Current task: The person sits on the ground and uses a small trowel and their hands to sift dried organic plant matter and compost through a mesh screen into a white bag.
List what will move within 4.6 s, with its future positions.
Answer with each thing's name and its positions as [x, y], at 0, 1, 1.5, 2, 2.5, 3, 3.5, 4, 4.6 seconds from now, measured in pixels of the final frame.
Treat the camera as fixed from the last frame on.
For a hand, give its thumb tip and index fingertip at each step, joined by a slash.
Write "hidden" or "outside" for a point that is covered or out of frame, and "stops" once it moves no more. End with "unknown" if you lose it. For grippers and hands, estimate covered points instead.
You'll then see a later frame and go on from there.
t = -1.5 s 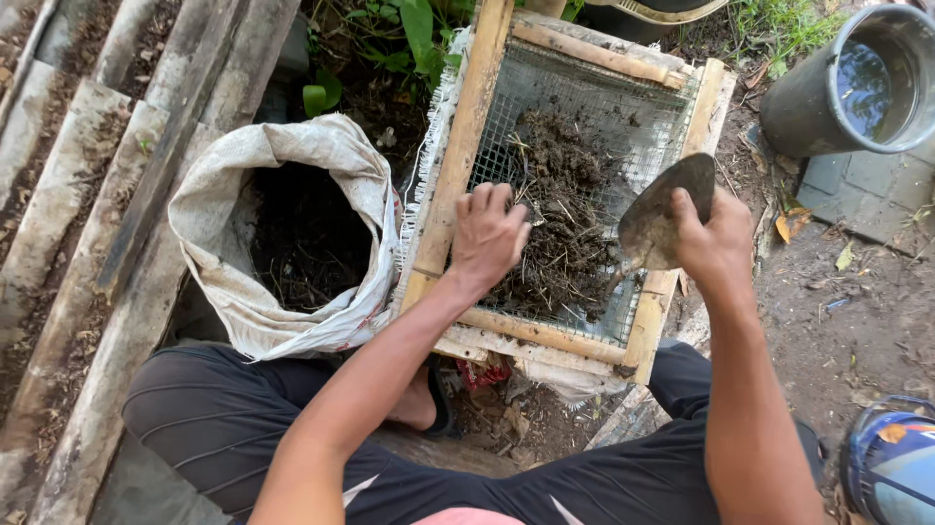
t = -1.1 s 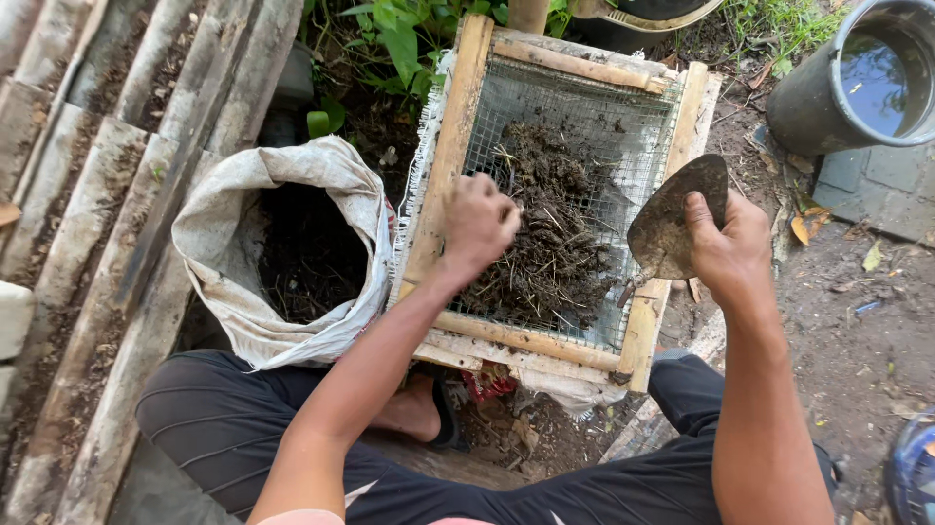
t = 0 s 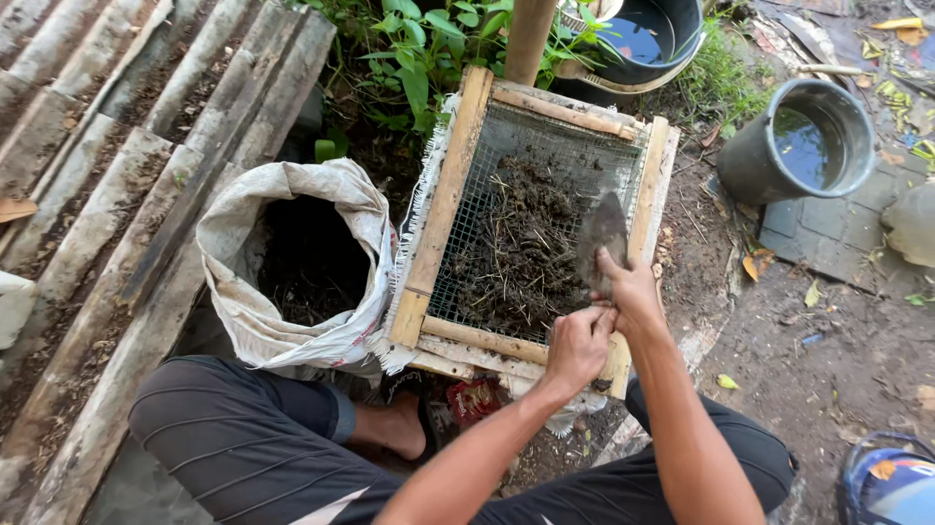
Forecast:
small metal trowel: [605, 248] [550, 198] [540, 222] [557, 206] [581, 219] [588, 236] [573, 222] [558, 214] [549, 218]
left hand: [618, 316]/[621, 335] [455, 199]/[439, 163] stops
right hand: [597, 250]/[608, 259] [563, 210]/[578, 192] [552, 233]/[562, 227] [571, 218]/[580, 216] [598, 234]/[611, 229] [604, 251]/[617, 239] [589, 235]/[598, 229] [575, 223]/[582, 220] [573, 227]/[581, 226]

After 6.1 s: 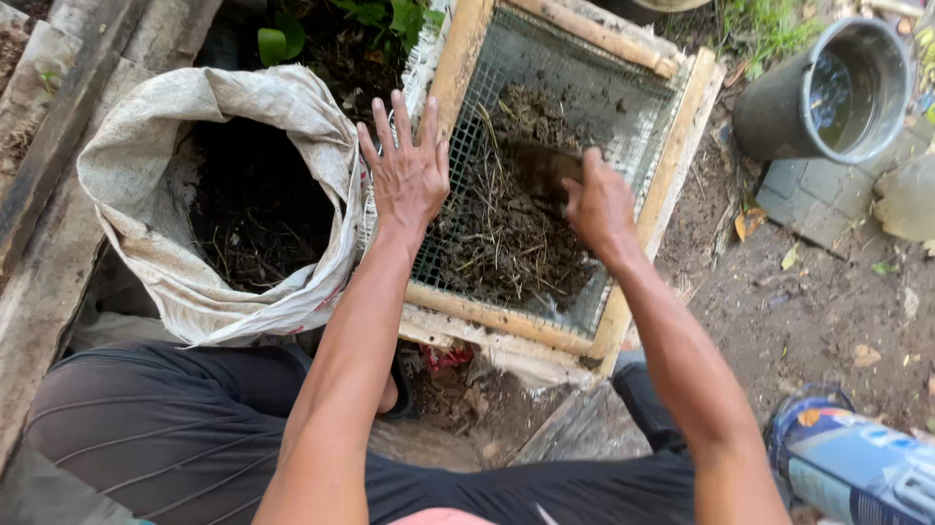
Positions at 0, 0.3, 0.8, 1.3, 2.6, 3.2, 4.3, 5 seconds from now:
small metal trowel: [551, 171] [551, 174] [559, 176] [546, 138] [581, 127] [620, 97] [542, 160] [580, 83]
right hand: [580, 186]/[585, 175] [568, 188]/[578, 182] [571, 197]/[588, 190] [555, 158]/[578, 141] [574, 148]/[615, 127] [607, 114]/[652, 94] [542, 190]/[576, 166] [584, 101]/[621, 82]

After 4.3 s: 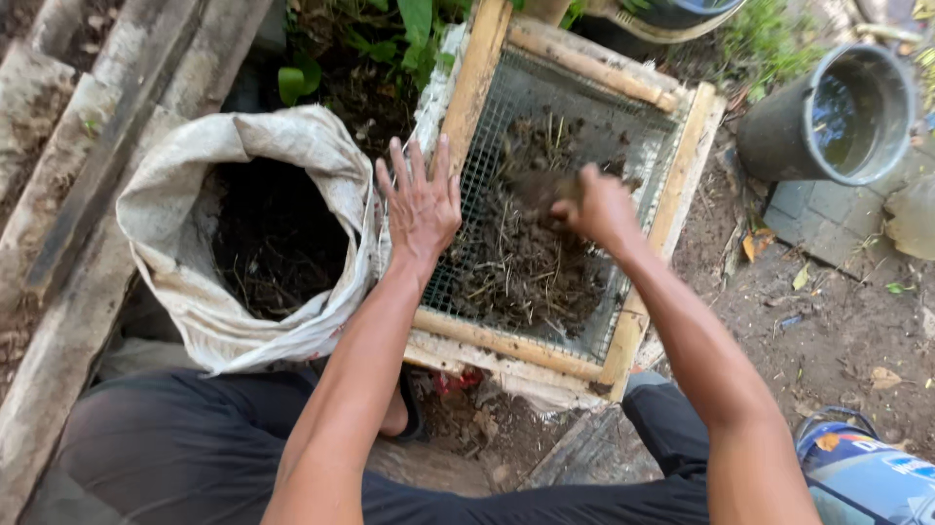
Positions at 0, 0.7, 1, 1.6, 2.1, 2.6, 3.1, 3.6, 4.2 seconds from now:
small metal trowel: [549, 193] [585, 120] [545, 193] [599, 102] [528, 222] [618, 128] [540, 228] [617, 171] [538, 214]
right hand: [550, 221]/[582, 198] [589, 136]/[625, 119] [559, 200]/[580, 187] [603, 119]/[636, 101] [537, 239]/[559, 226] [620, 149]/[657, 126] [555, 236]/[575, 222] [607, 193]/[637, 175] [545, 231]/[571, 217]

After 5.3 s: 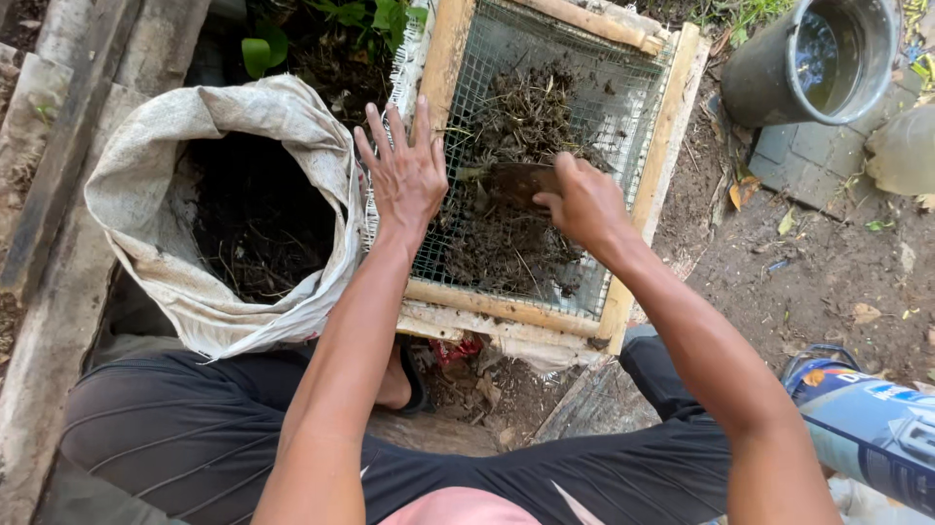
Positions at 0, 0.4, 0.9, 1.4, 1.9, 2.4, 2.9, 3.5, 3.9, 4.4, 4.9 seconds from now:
small metal trowel: [524, 185] [541, 181] [511, 192] [477, 231] [480, 246] [531, 199] [504, 226] [478, 239] [495, 214] [504, 226] [524, 254]
pile of dark compost with dried plant stems: [520, 172] [520, 171] [523, 163] [534, 152] [542, 153] [536, 155] [544, 155] [537, 156] [536, 158] [548, 159] [556, 170]
left hand: [438, 141]/[419, 96] [438, 141]/[418, 96] [439, 143]/[417, 98] [439, 141]/[416, 98] [436, 138]/[419, 99] [438, 136]/[420, 98] [437, 137]/[421, 97] [434, 136]/[420, 99] [435, 137]/[421, 102] [502, 236]/[502, 216] [506, 241]/[502, 239]
right hand: [544, 195]/[562, 187] [557, 197]/[573, 184] [529, 214]/[539, 200] [497, 250]/[503, 233] [519, 245]/[512, 238] [550, 209]/[565, 202] [521, 225]/[534, 226] [502, 228]/[510, 230] [511, 210]/[523, 211] [510, 238]/[519, 224] [525, 285]/[529, 268]

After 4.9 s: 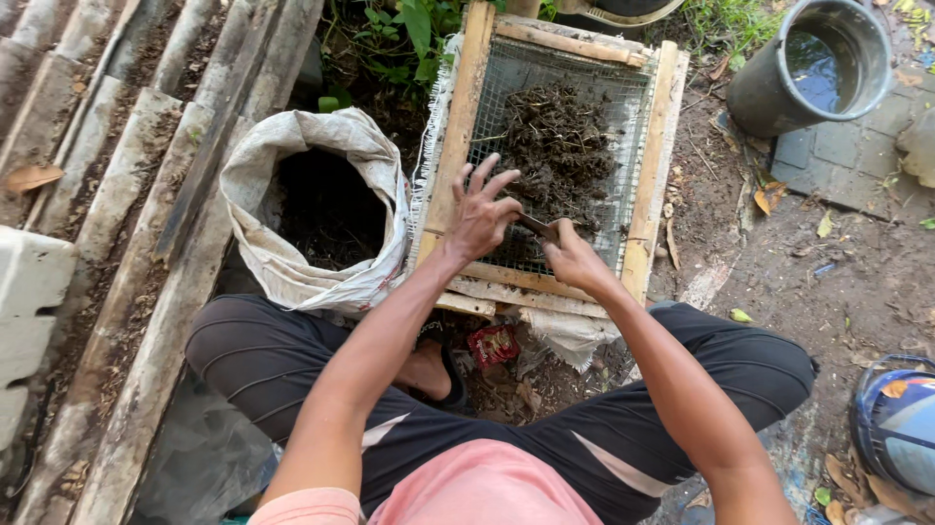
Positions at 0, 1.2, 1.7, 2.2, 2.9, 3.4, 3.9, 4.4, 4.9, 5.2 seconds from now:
small metal trowel: [538, 226] [571, 197] [546, 203] [531, 216] [540, 223] [528, 228] [536, 225] [524, 220] [534, 211] [523, 211]
left hand: [521, 213]/[517, 212] [443, 195]/[422, 181] [442, 194]/[421, 184] [444, 190]/[422, 179] [443, 193]/[422, 182] [440, 188]/[424, 183] stops
right hand: [540, 250]/[544, 240] [591, 220]/[588, 212] [563, 235]/[575, 219] [549, 240]/[561, 228] [562, 250]/[567, 235] [554, 249]/[558, 236] [557, 248]/[565, 246] [545, 224]/[559, 233] [548, 218]/[570, 224] [541, 218]/[561, 222]

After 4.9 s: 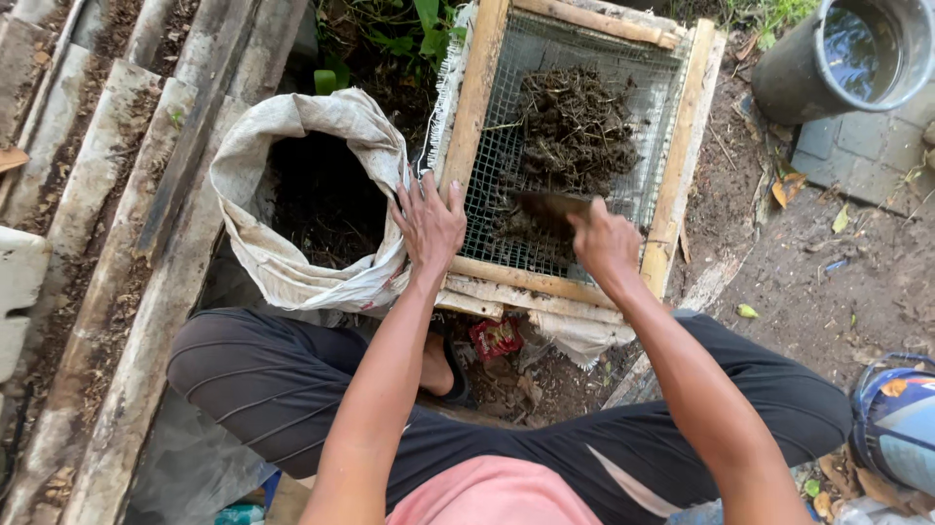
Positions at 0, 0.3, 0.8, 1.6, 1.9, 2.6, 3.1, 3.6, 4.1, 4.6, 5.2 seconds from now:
small metal trowel: [552, 209] [539, 207] [557, 177] [546, 209] [543, 210] [600, 161] [563, 218] [546, 200] [535, 219] [535, 174] [577, 172]
right hand: [567, 217]/[591, 225] [558, 216]/[580, 221] [577, 187]/[595, 198] [569, 210]/[593, 217] [558, 216]/[583, 224] [617, 167]/[636, 179] [575, 233]/[604, 240] [565, 207]/[589, 218] [554, 222]/[578, 223] [552, 180]/[577, 184] [598, 174]/[616, 180]

